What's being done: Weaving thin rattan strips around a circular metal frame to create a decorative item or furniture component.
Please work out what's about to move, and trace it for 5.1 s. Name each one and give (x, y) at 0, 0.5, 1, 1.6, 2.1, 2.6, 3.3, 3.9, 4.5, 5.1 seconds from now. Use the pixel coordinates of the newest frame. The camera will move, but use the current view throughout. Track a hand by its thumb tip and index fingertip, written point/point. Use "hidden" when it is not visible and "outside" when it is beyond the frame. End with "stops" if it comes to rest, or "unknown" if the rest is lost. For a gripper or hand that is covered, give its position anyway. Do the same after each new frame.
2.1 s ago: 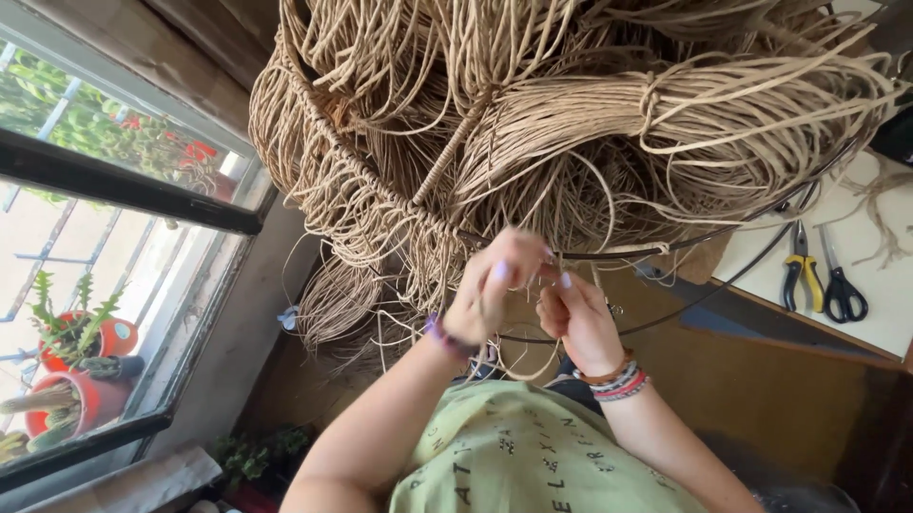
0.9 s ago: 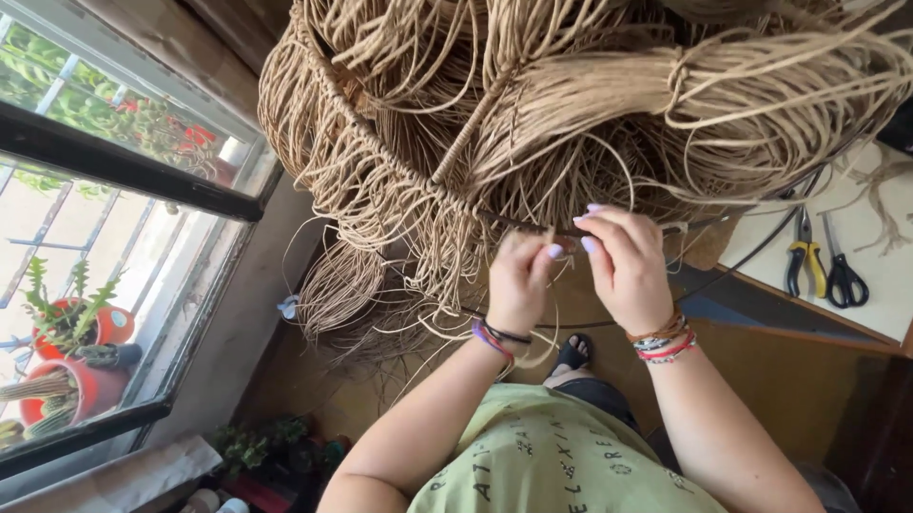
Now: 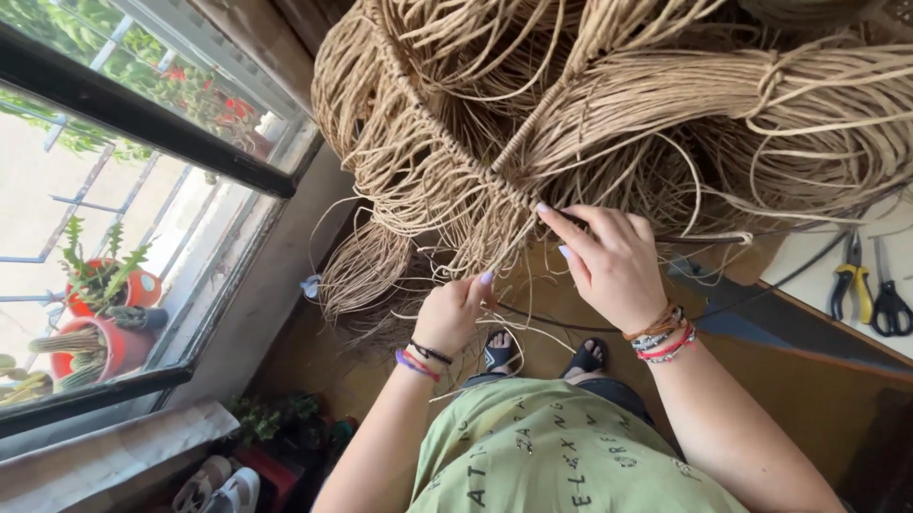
thin rattan strand: (492, 271) (449, 287) hidden hidden hidden hidden hidden hidden hidden hidden
thin rattan strand: hidden hidden hidden hidden hidden hidden (761, 289) outside outside outside
left hand: (492, 275)/(496, 307) (483, 284)/(458, 309) (644, 319)/(650, 314) outside outside outside (769, 306)/(764, 288) (879, 356)/(878, 372) outside outside
right hand: (567, 244)/(542, 213) (561, 250)/(541, 210) (618, 312)/(617, 256) outside outside outside (839, 327)/(856, 304) outside outside outside

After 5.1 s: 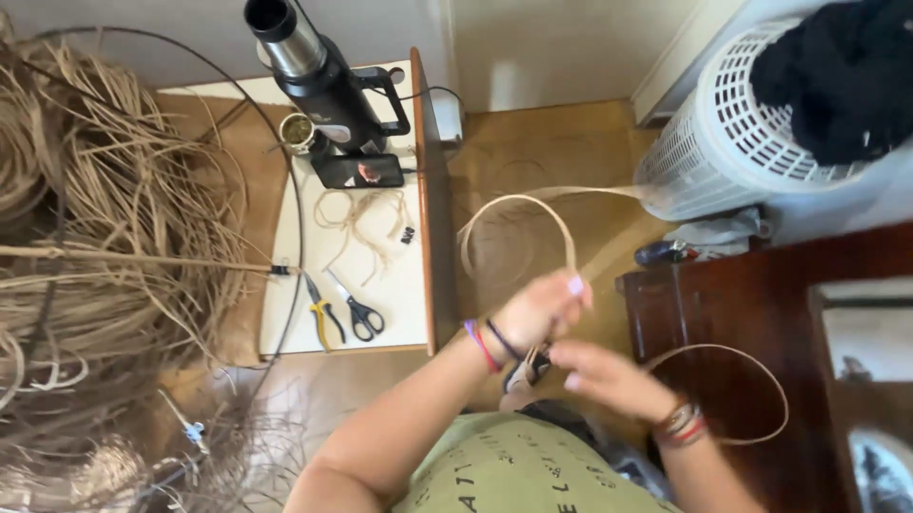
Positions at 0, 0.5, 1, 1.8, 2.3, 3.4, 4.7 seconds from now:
thin rattan strand: (571, 264) (479, 376) (478, 410) (462, 453) (445, 456) (337, 479) outside
left hand: (580, 280)/(585, 304) (484, 339)/(504, 347) (522, 471)/(516, 480) (455, 480)/(450, 477) (373, 466)/(376, 465) (287, 501)/(296, 486) outside
right hand: (567, 384)/(548, 356) (491, 450)/(487, 467) (483, 411)/(467, 409) (480, 450)/(464, 433) (517, 438)/(492, 417) (371, 456)/(355, 446) outside

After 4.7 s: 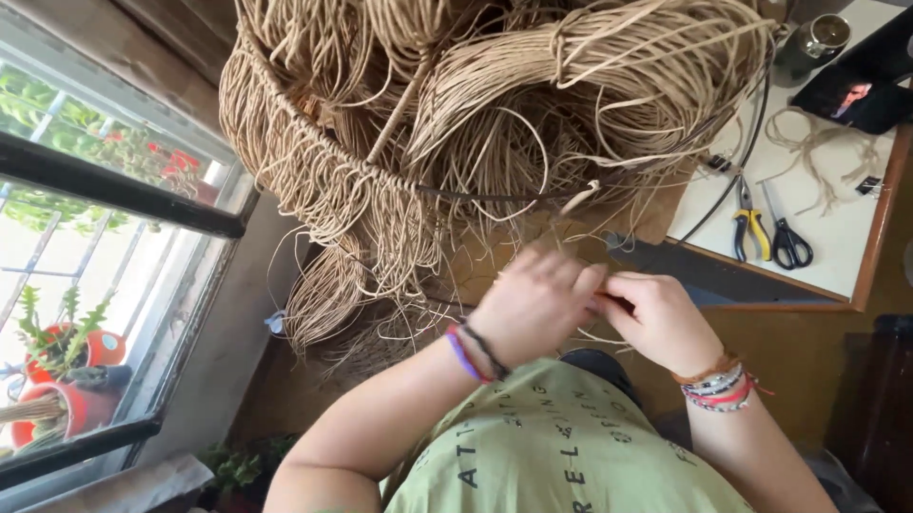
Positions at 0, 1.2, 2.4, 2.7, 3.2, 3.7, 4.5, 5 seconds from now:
thin rattan strand: (599, 296) (545, 283) (532, 283) (520, 286) (521, 300) (498, 291) (490, 191) (509, 225)
left hand: (598, 300)/(598, 274) (484, 308)/(511, 294) (543, 314)/(514, 294) (519, 324)/(519, 251) (539, 326)/(539, 255) (451, 278)/(454, 277) (485, 261)/(486, 252) (502, 211)/(477, 193)
right hand: (595, 299)/(592, 301) (604, 297)/(598, 287) (547, 288)/(549, 295) (536, 289)/(536, 290) (527, 304)/(530, 308) (555, 295)/(547, 312) (503, 190)/(497, 173) (508, 191)/(507, 198)

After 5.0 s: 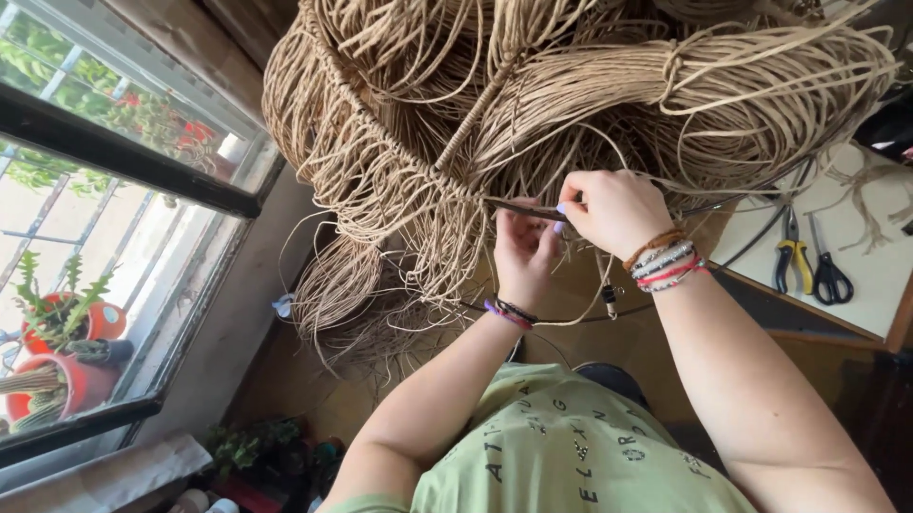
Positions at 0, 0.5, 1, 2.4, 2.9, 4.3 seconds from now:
thin rattan strand: (568, 239) (559, 228) (593, 274) (581, 280) (575, 284) (574, 265)
left hand: (560, 224)/(534, 201) (548, 230)/(535, 223) (594, 249)/(592, 247) (591, 277)/(602, 270) (548, 301)/(564, 298) (597, 292)/(603, 279)
right hand: (572, 204)/(569, 211) (574, 216)/(553, 205) (589, 286)/(578, 286) (594, 267)/(590, 268) (591, 267)/(593, 265) (588, 263)/(586, 255)

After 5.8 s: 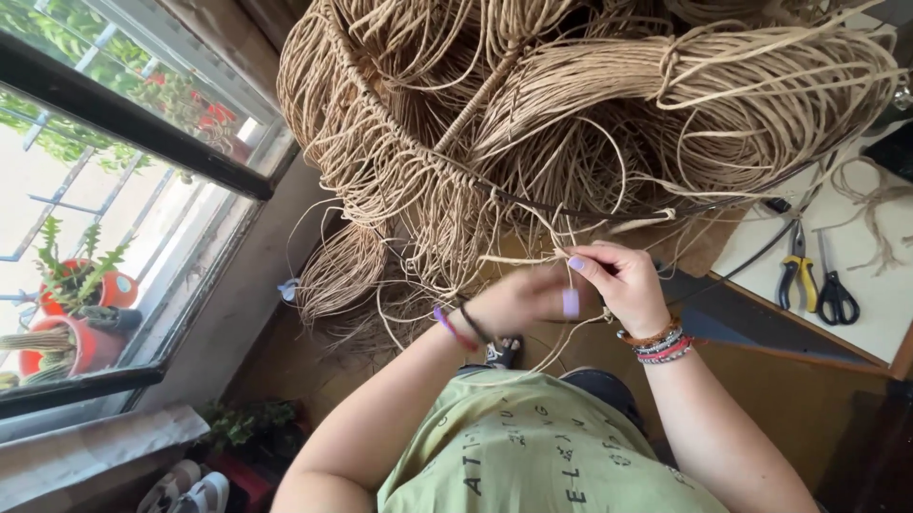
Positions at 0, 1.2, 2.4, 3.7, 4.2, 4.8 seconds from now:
thin rattan strand: (559, 258) (531, 255) (519, 245) (535, 236) (495, 227) (428, 280)
left hand: (577, 302)/(581, 290) (508, 250)/(529, 248) (480, 135)/(498, 181) (524, 225)/(546, 253) (512, 213)/(515, 227) (425, 278)/(409, 304)
right hand: (570, 256)/(563, 255) (542, 264)/(534, 253) (542, 277)/(521, 285) (549, 217)/(554, 219) (554, 212)/(561, 218) (544, 218)/(552, 211)

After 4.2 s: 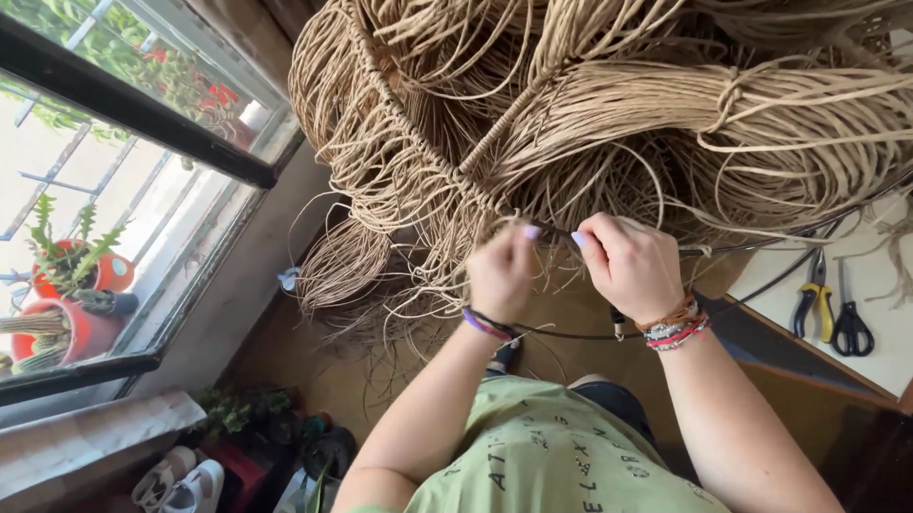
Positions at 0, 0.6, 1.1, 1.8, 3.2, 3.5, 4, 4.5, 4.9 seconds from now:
thin rattan strand: (514, 242) (438, 287) hidden hidden hidden hidden hidden hidden hidden
thin rattan strand: hidden hidden hidden hidden (884, 303) (884, 303) (783, 315) outside outside
left hand: (533, 229)/(534, 243) (435, 286)/(417, 309) (654, 320)/(669, 310) outside (789, 313)/(792, 303) (772, 309)/(773, 300) (755, 324)/(768, 324) outside outside
right hand: (578, 235)/(585, 241) (568, 240)/(577, 233) (630, 311)/(638, 259) outside (808, 318)/(826, 303) (771, 326)/(783, 311) (773, 331)/(783, 323) outside outside

